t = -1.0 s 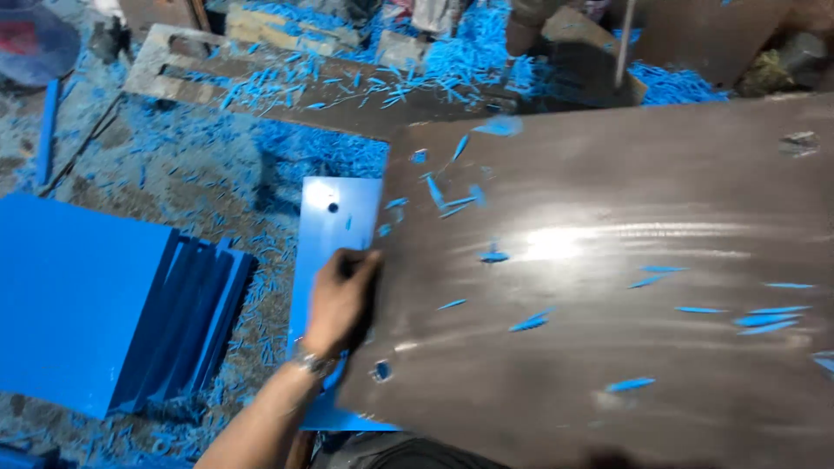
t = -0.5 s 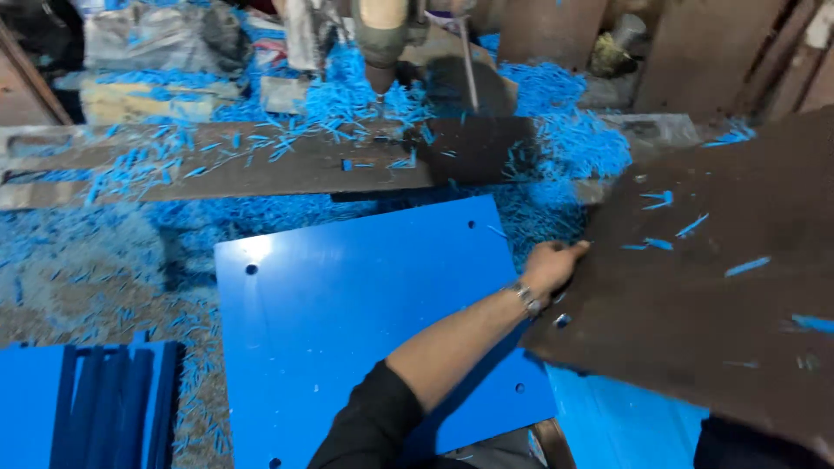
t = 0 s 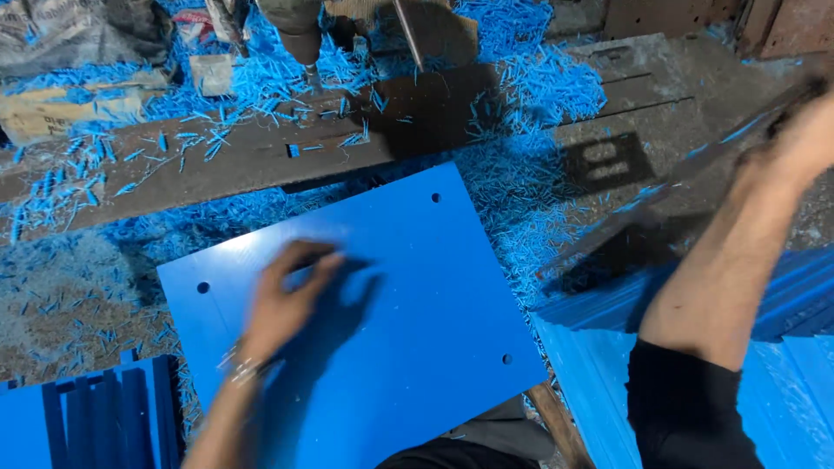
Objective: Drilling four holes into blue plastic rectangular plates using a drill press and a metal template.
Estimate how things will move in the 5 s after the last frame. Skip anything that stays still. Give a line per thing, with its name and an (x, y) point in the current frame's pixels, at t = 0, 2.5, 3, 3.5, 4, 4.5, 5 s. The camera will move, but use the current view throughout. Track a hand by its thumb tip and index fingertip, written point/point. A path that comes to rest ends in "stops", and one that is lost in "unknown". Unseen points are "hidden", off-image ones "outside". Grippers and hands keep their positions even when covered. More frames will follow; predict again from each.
blue plastic plate with four holes: (358, 326) outside outside outside outside stops
plain blue plastic plate: (23, 430) (23, 430) (23, 430) (23, 430) (23, 430) outside (9, 440)
left hand: (338, 267)/(336, 250) outside outside outside outside outside outside
right hand: outside/(803, 76) (267, 295)/(269, 300) outside outside outside (221, 437)/(242, 421) outside/(229, 461)

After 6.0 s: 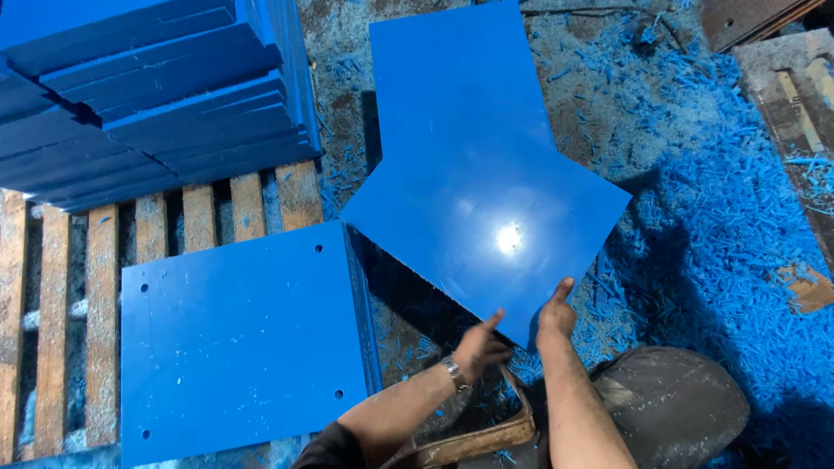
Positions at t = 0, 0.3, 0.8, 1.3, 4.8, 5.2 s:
plain blue plastic plate: (489, 221) (503, 226) (541, 279) (604, 384) hidden hidden
left hand: (498, 307)/(489, 326) (318, 209)/(355, 218) (419, 193)/(411, 209) (471, 211)/(453, 225) (550, 323)/(541, 323) (535, 307)/(527, 305)
right hand: (568, 273)/(549, 312) (605, 259)/(599, 295) (665, 340)/(673, 369) outside outside outside

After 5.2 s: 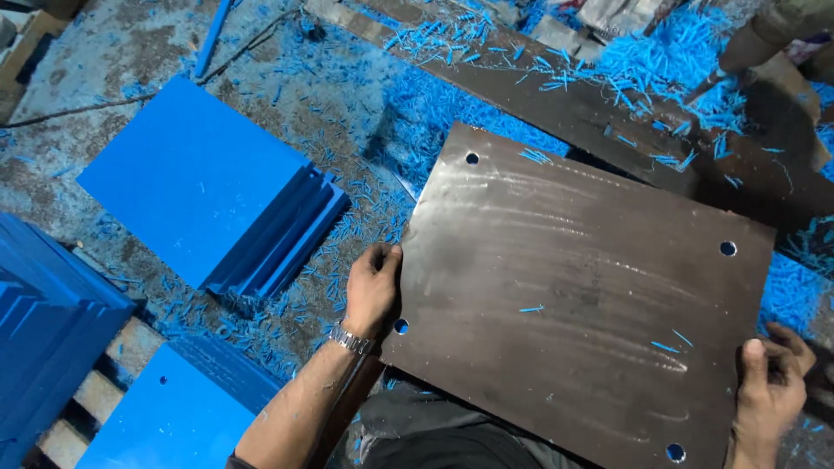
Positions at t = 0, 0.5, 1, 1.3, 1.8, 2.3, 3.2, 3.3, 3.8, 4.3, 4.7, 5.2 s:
brown metal template with four holes: (576, 297) (567, 293) (564, 290) (564, 290) (558, 291) (576, 297) (592, 301) (590, 301) (534, 291) (526, 252) (538, 232) (537, 234)
left hand: (397, 251)/(396, 256) (399, 244)/(397, 247) (406, 242)/(390, 258) (414, 240)/(394, 259) (403, 207)/(392, 214) (547, 350)/(554, 314) (397, 187)/(391, 207) (402, 222)/(404, 239) (394, 275)/(383, 278) (394, 252)/(391, 266) (407, 236)/(403, 253) (404, 236)/(399, 252)
right hand: (749, 346)/(749, 355) (738, 335)/(741, 343) (744, 340)/(751, 348) (747, 344)/(757, 350) outside (631, 308)/(642, 266) (762, 438)/(754, 448) (754, 439)/(758, 453) (706, 399)/(698, 415) (716, 320)/(711, 334) (732, 299)/(735, 314) (736, 315)/(735, 326)

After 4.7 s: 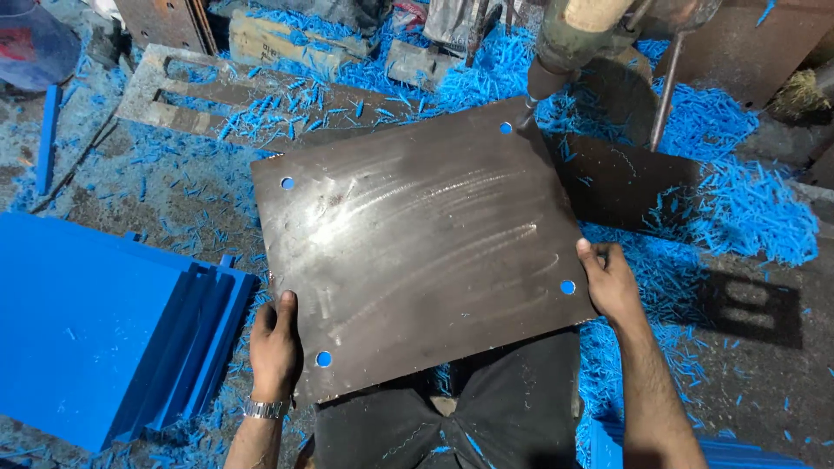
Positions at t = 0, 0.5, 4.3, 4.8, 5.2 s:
right hand: (582, 248)/(593, 258) (588, 261)/(596, 268) (504, 137)/(513, 125) (509, 135)/(523, 123) (520, 140)/(533, 128)

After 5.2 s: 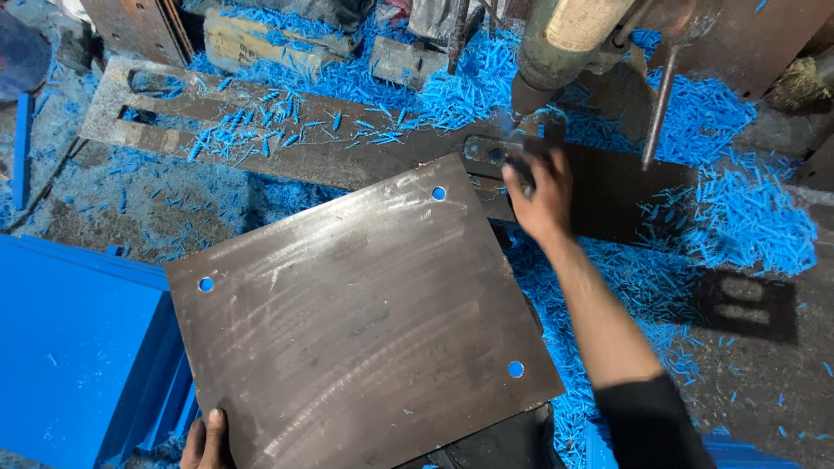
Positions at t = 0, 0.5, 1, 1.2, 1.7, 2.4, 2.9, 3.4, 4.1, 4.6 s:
brown metal template with four holes: hidden (392, 292) (405, 280) (405, 285) (405, 288) (408, 275) stops
drill press feed lever: (658, 111) (658, 111) (658, 111) (658, 111) (658, 111) (658, 111) (658, 111) (635, 106) (699, 156) (693, 156)
right hand: (504, 172)/(517, 159) (581, 348)/(578, 345) (596, 326)/(584, 334) (598, 334)/(584, 346) (597, 332)/(582, 340) (597, 314)/(587, 329) unknown

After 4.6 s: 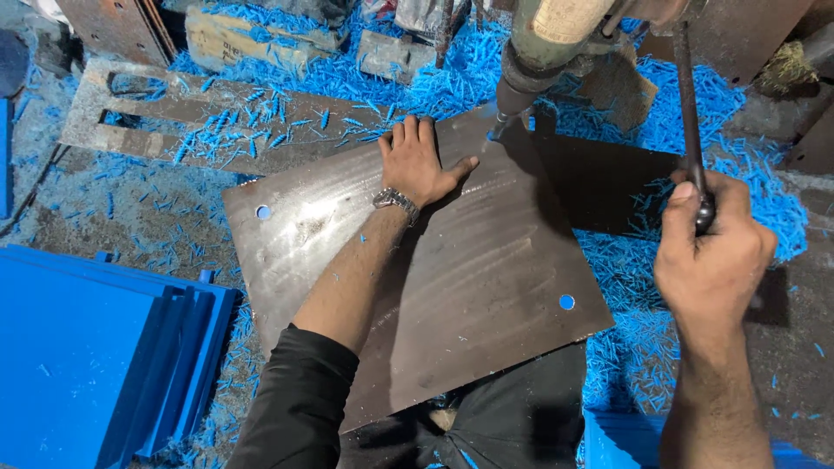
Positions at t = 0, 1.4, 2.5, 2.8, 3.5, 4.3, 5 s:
drill press feed lever: (691, 128) (672, 123) (656, 125) (652, 127) (645, 120) (631, 113) (627, 108)
right hand: (684, 189)/(699, 180) (663, 190)/(669, 185) (637, 194)/(646, 189) (630, 193)/(643, 190) (618, 186)/(632, 191) (597, 177)/(610, 174) (590, 164)/(615, 160)

